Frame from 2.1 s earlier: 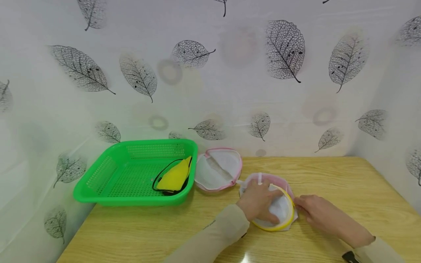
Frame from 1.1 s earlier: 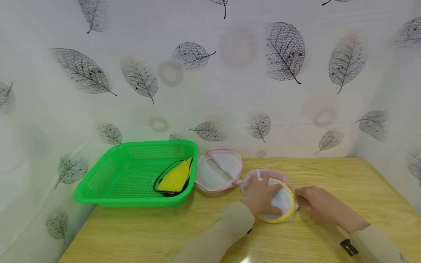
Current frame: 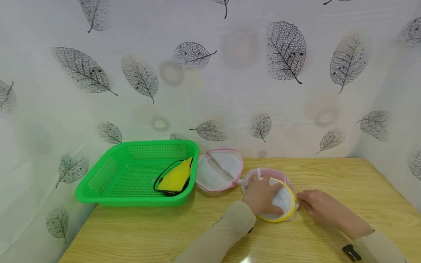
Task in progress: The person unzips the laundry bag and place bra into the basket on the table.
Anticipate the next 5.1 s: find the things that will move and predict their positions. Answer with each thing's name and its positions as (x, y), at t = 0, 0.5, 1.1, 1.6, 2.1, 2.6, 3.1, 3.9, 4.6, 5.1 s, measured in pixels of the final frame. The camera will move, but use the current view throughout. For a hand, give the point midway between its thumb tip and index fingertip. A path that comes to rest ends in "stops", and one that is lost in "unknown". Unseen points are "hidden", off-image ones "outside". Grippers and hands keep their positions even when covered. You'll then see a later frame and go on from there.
left hand: (283, 200) (283, 200) (283, 200) (283, 199) (283, 199) (283, 200) (283, 200) (283, 200) (282, 206) (281, 209)

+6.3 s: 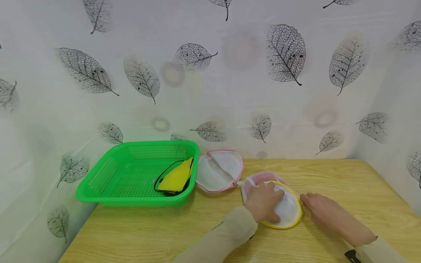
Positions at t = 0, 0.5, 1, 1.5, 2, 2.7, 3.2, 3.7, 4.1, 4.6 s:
right hand: (308, 209) (309, 210) (309, 215) (305, 214) (304, 215) (305, 216) (306, 217) (306, 218) (307, 221) (308, 221)

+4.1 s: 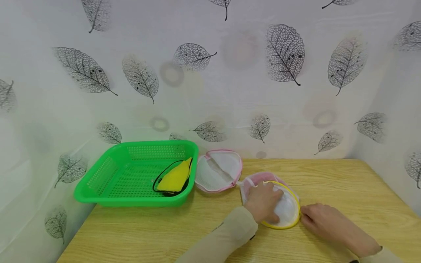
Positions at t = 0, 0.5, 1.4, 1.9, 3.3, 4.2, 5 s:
right hand: (306, 221) (306, 221) (305, 210) (304, 207) (306, 213) (307, 216) (308, 219)

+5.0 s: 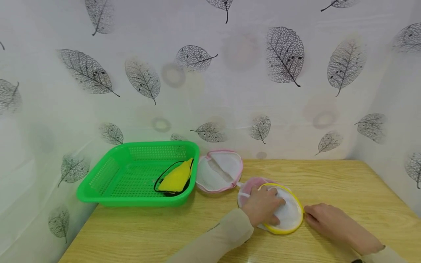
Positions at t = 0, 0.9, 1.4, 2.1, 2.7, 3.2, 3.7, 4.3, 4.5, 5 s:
right hand: (309, 220) (309, 221) (310, 223) (309, 217) (306, 205) (307, 207) (308, 209) (310, 212) (309, 214) (310, 216)

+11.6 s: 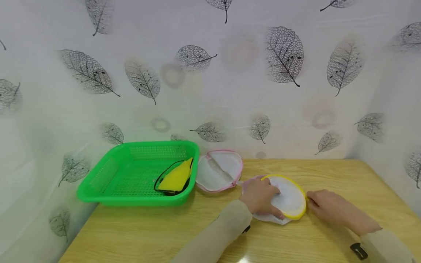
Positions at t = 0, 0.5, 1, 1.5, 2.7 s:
right hand: (310, 205) (312, 208) (313, 212) (313, 213) (314, 217)

